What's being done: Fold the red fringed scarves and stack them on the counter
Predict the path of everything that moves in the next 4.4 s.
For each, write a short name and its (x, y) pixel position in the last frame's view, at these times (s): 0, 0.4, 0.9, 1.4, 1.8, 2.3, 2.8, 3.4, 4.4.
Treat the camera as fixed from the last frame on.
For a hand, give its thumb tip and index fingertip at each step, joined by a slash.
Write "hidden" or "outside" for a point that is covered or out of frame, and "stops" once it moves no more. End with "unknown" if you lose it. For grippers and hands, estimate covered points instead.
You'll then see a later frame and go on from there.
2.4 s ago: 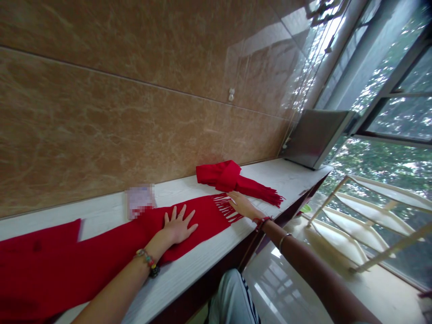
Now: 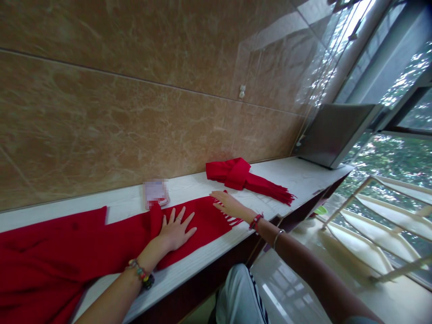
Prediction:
long red fringed scarf: (134, 236) (133, 238) (133, 247) (111, 253) (117, 249) (129, 230) stops
right hand: (216, 204)/(212, 197) (218, 200)/(216, 193) (195, 208)/(191, 200) (196, 204)/(194, 196) (192, 202)/(190, 194) (182, 231)/(177, 223) (184, 227)/(171, 225) (180, 222)/(176, 220) (191, 216)/(186, 213)

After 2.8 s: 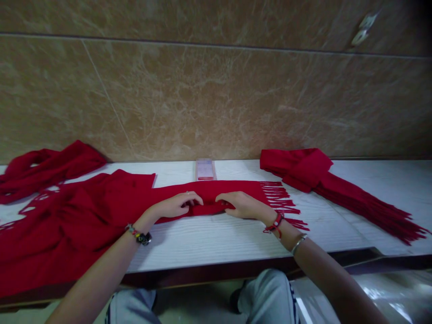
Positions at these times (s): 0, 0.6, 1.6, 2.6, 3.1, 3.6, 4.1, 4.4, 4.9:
long red fringed scarf: (179, 196) (178, 194) (180, 194) (186, 195) (185, 195) (186, 194) (185, 194) (183, 194) (209, 185)
left hand: (187, 208)/(201, 208) (201, 209)/(205, 204) (205, 207)/(207, 204) (218, 199)/(219, 200) (216, 193)/(218, 193) (213, 191)/(214, 192) (212, 192)/(215, 191) (210, 193)/(213, 192) (205, 173)/(207, 176)
right hand: (226, 209)/(214, 203) (223, 204)/(220, 200) (235, 202)/(231, 197) (241, 202)/(234, 190) (248, 190)/(243, 190) (256, 180)/(252, 183) (258, 179)/(255, 183) (261, 181)/(258, 184) (289, 156)/(281, 160)

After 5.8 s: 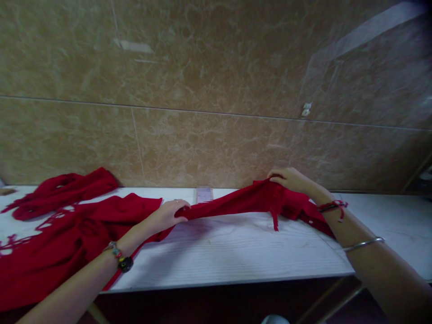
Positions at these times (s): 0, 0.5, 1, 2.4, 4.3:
long red fringed scarf: (203, 210) (198, 216) (192, 202) (191, 225) (178, 228)
left hand: (187, 217)/(189, 210) (177, 213)/(178, 214) (167, 191)/(170, 191) (174, 229)/(174, 235) (139, 212)/(139, 209)
right hand: (271, 178)/(266, 181) (267, 188)/(263, 191) (261, 180)/(257, 181) (276, 240)/(270, 243) (224, 223)/(224, 212)

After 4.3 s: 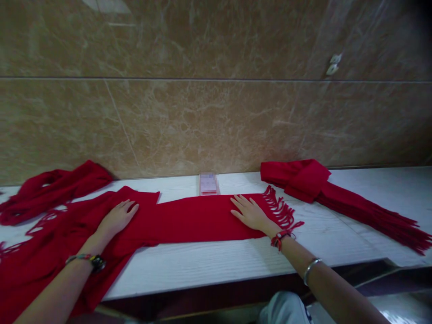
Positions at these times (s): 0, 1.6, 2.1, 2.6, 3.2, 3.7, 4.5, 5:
long red fringed scarf: (182, 221) (178, 223) (170, 223) (162, 225) (161, 226) (162, 225) stops
wide red fringed scarf: (51, 250) (51, 250) (45, 250) (40, 250) (16, 252) stops
left hand: (137, 207)/(138, 203) (104, 203)/(99, 203) unknown
right hand: (233, 212)/(231, 199) (184, 212)/(183, 198) (171, 230)/(167, 214) (171, 232)/(167, 216) (172, 232)/(171, 215) (171, 232)/(171, 214) (171, 232)/(179, 208) (170, 231)/(179, 208)

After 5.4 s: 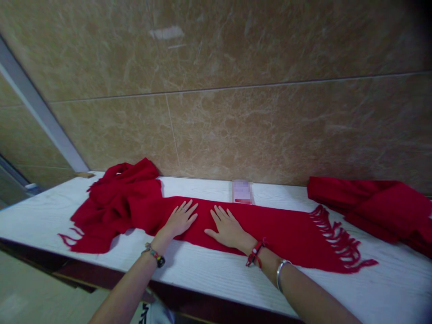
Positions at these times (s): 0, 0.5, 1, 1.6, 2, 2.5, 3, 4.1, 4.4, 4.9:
long red fringed scarf: (201, 223) (206, 223) (212, 222) (208, 219) (213, 220) (215, 222) (212, 221) (216, 221) (218, 220) (219, 218)
right hand: (205, 230)/(211, 211) (277, 232)/(274, 216) (231, 228)/(234, 210) (324, 240)/(320, 224) (268, 213)/(270, 199) (306, 216)/(305, 207) (254, 218)/(254, 204) (372, 242)/(352, 231) (328, 237)/(316, 224) (368, 257)/(347, 247)

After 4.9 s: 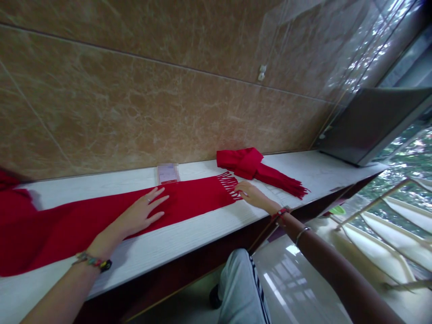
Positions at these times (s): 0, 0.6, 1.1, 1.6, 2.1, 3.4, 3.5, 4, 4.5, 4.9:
long red fringed scarf: (142, 209) (140, 209) (140, 209) (139, 209) (140, 208) (139, 211) (139, 210) (137, 216) (119, 222) (117, 223)
left hand: (160, 212)/(165, 197) (166, 221)/(174, 207) (166, 220)/(173, 206) (166, 220)/(172, 206) (166, 220)/(172, 206) (165, 221)/(170, 205) (165, 220)/(170, 205) (148, 209)/(143, 198) unknown
right hand: (241, 192)/(233, 191) (244, 192)/(239, 194) (240, 190)/(235, 187) (238, 191)/(234, 187) (241, 189)/(236, 190) (232, 189)/(227, 183) (235, 187)/(231, 181) (184, 198)/(182, 187) stops

